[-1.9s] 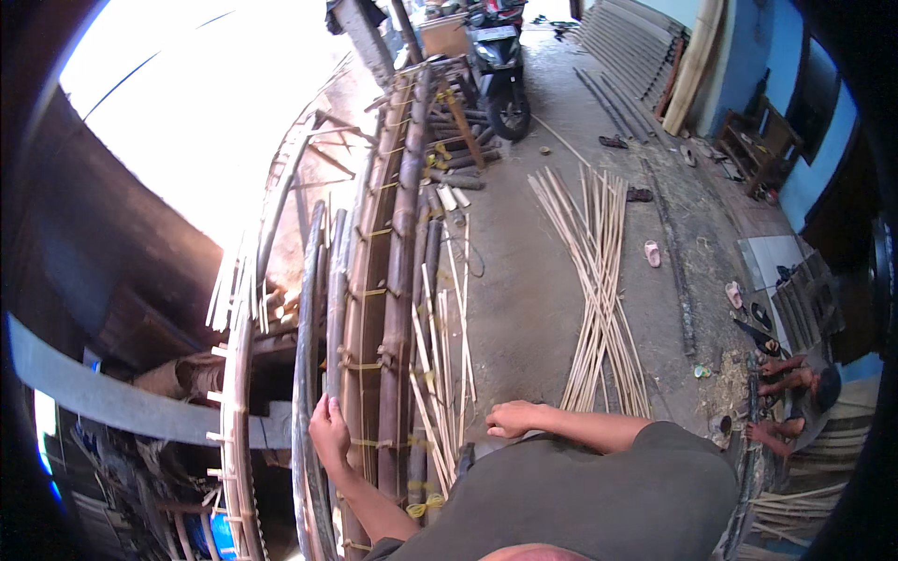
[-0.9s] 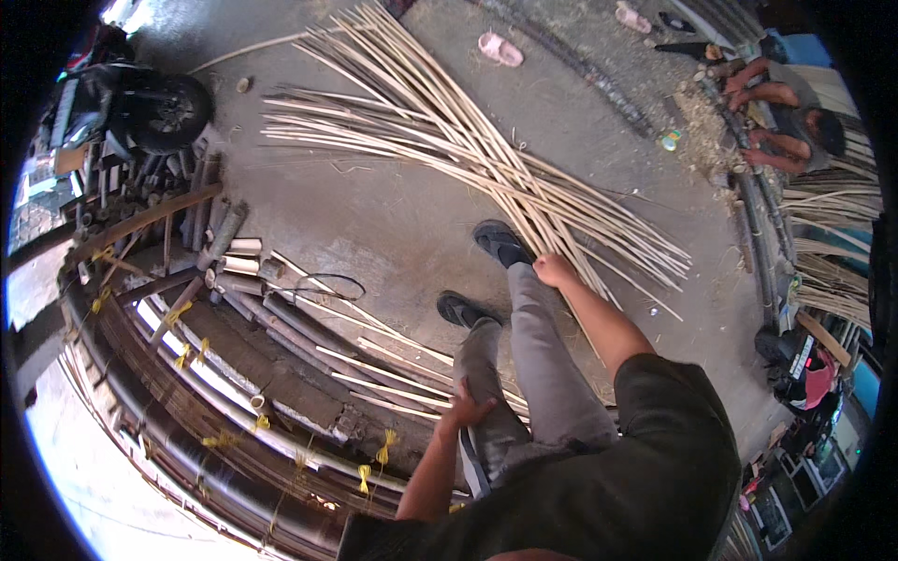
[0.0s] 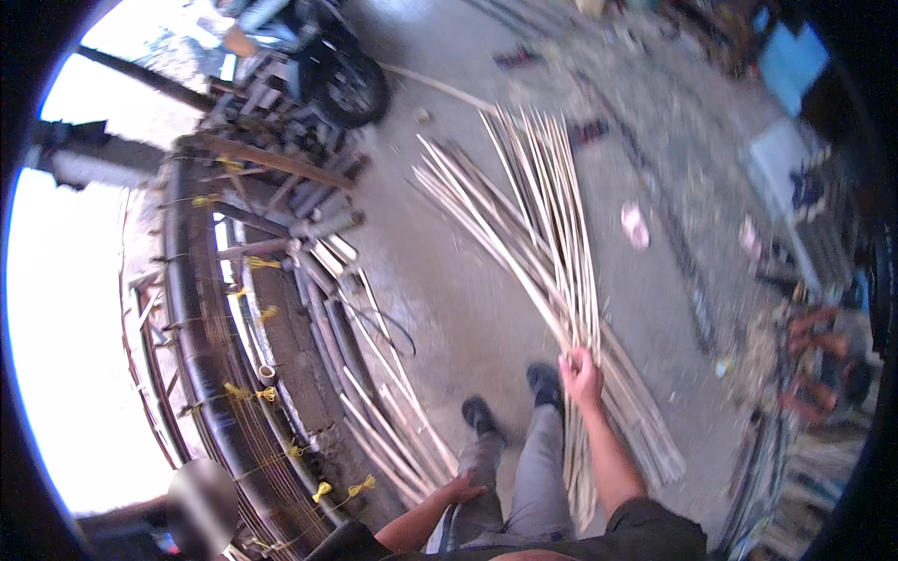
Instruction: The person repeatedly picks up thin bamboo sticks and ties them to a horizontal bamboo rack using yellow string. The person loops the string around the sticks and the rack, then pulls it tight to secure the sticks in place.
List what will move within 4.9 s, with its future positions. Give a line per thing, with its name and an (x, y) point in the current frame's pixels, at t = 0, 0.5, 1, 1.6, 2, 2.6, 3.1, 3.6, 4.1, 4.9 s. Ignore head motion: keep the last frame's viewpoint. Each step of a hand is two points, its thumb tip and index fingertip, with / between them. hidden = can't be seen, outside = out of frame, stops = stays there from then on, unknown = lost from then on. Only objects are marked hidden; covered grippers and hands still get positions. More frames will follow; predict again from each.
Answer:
thin bamboo stick: (577, 358) (48, 355) (235, 515) (265, 484) (154, 400) (154, 296) (155, 281) (151, 282) (148, 291) (151, 243)
yellow string bundle: hidden hidden hidden hidden hidden hidden hidden (150, 260) (208, 225) (215, 192)
yellow string bundle: hidden hidden hidden hidden hidden hidden hidden hidden (154, 244) (177, 251)
left hand: (483, 489)/(468, 466) (376, 438)/(357, 412) outside outside (151, 340)/(154, 341) (168, 240)/(172, 245) (176, 224)/(179, 228) (173, 222)/(178, 226) (154, 247)/(161, 246) (178, 182)/(181, 184)
right hand: (565, 360)/(577, 355) (224, 261)/(230, 269) (232, 525)/(239, 525) (280, 422)/(292, 424) (259, 250)/(267, 258) (245, 189)/(251, 197) (180, 188)/(178, 196) (140, 244)/(154, 241) (181, 210)/(192, 201) (148, 210)/(159, 208)

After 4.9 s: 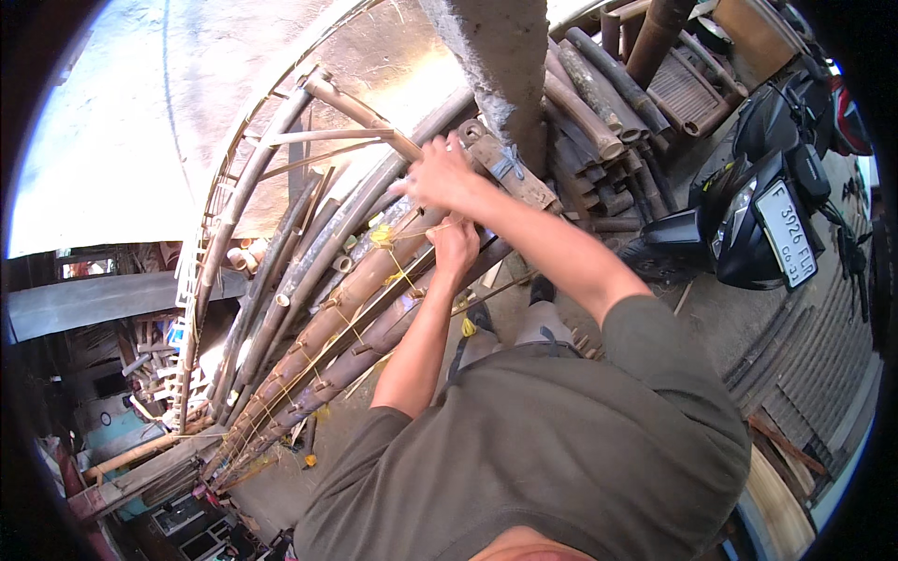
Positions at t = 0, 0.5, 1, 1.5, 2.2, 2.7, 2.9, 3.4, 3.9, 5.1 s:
thin bamboo stick: (363, 311) (370, 304) (370, 304) (311, 364) (324, 345) (332, 339) (343, 325) (343, 325) (324, 341) (315, 345)
yellow string bundle: hidden (476, 205) (420, 165) hidden hidden hidden hidden hidden hidden hidden
yellow string bundle: hidden hidden hidden hidden (382, 298) (417, 438) (374, 380) hidden hidden hidden
yellow string bundle: hidden hidden hidden hidden hidden (317, 291) (296, 248) hidden hidden hidden
left hand: (472, 214)/(472, 213) (460, 194)/(464, 201) (386, 181)/(384, 179) (364, 322)/(359, 316) (360, 322)/(359, 312) (352, 318)/(356, 315) (321, 276)/(331, 275) (286, 294)/(290, 298) (323, 348)/(327, 339) (308, 373)/(299, 360)
right hand: (402, 198)/(420, 189) (497, 289)/(512, 292) (452, 318)/(454, 312) (313, 356)/(316, 370) (295, 319)/(305, 321) (368, 381)/(386, 381) (374, 376)/(387, 376) (355, 405)/(351, 398) (280, 336)/(292, 329) (292, 405)/(288, 408)

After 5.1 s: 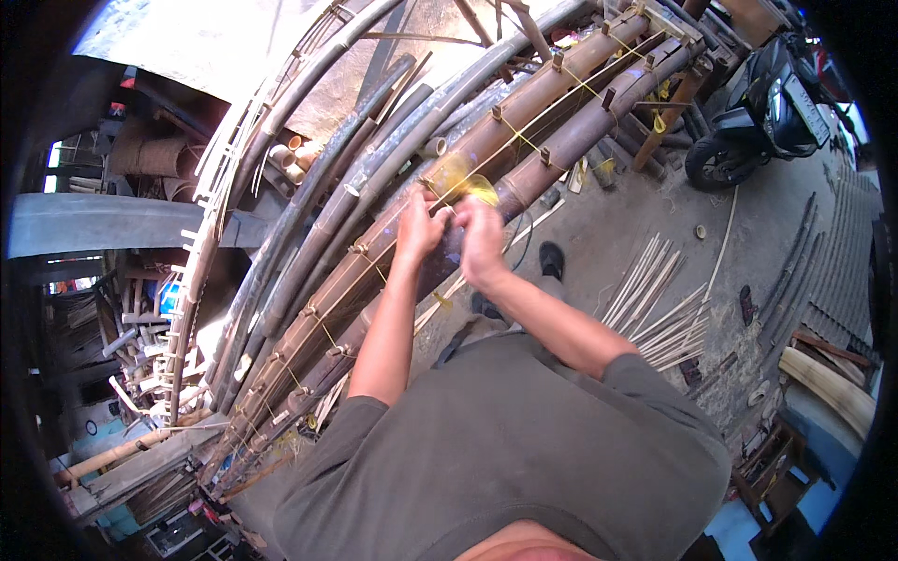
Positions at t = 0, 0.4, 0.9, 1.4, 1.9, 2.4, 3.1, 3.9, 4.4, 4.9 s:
thin bamboo stick: (400, 236) (397, 243) (412, 231) (412, 231) (396, 237) (376, 261) (363, 272) (376, 262) (376, 262) (356, 279)
yellow string bundle: (466, 182) (312, 226) (444, 298) hidden hidden hidden hidden hidden hidden hidden
yellow string bundle: hidden hidden hidden hidden (327, 324) (390, 343) hidden hidden hidden hidden
yellow string bundle: hidden hidden hidden hidden hidden hidden (372, 359) (341, 395) hidden hidden
left hand: (445, 211)/(427, 196) (433, 204)/(431, 204) (412, 171)/(422, 172) (366, 217)/(366, 218) (378, 256)/(380, 253) (340, 218)/(351, 221) (336, 320)/(331, 310) (310, 310)/(319, 305) (284, 295)/(291, 296) (309, 356)/(304, 346)
right hand: (470, 201)/(460, 209) (361, 186)/(382, 183) (453, 282)/(470, 287) (420, 324)/(417, 321) (327, 234)/(352, 235) (396, 347)/(409, 346) (297, 341)/(295, 352) (346, 388)/(362, 389) (346, 405)/(342, 390) (278, 381)/(277, 384)

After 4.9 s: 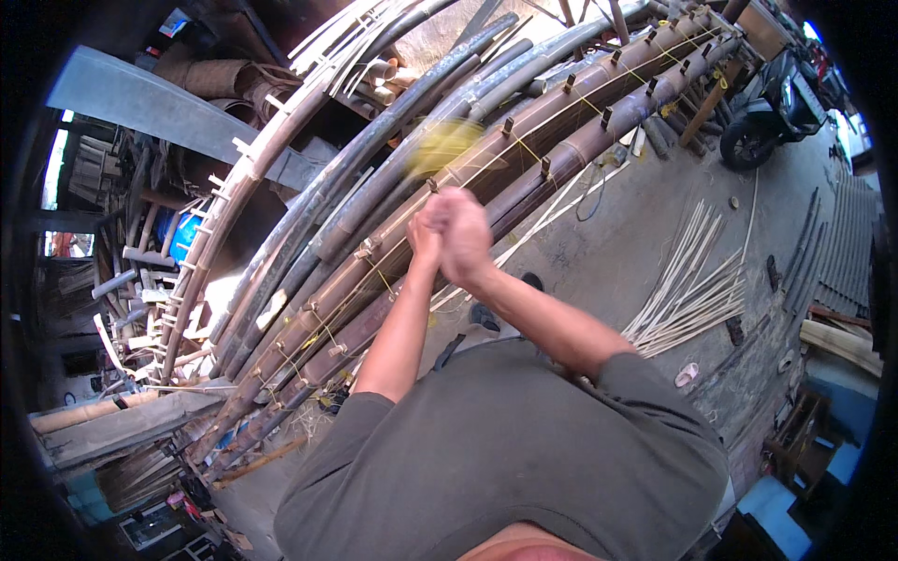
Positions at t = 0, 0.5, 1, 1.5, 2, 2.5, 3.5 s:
thin bamboo stick: (473, 178) (463, 191) (463, 184) (416, 232) (413, 241) (416, 230) (354, 298)
yellow string bundle: (443, 144) (463, 304) (490, 325) hidden hidden hidden hidden
yellow string bundle: hidden (383, 265) (439, 105) hidden hidden hidden hidden
yellow string bundle: hidden hidden hidden (375, 282) (337, 299) (390, 380) hidden
yellow string bundle: hidden hidden hidden hidden (311, 295) (357, 198) hidden
left hand: (456, 210)/(446, 200) (441, 203)/(441, 207) (417, 154)/(420, 156) (392, 268)/(385, 259) (380, 261)/(384, 259) (356, 204)/(361, 206) (336, 318)/(342, 311)
right hand: (456, 193)/(444, 204) (453, 255)/(468, 264) (474, 301)/(472, 291) (383, 287)/(380, 291) (357, 307)/(383, 315) (407, 343)/(423, 343) (283, 302)/(299, 306)

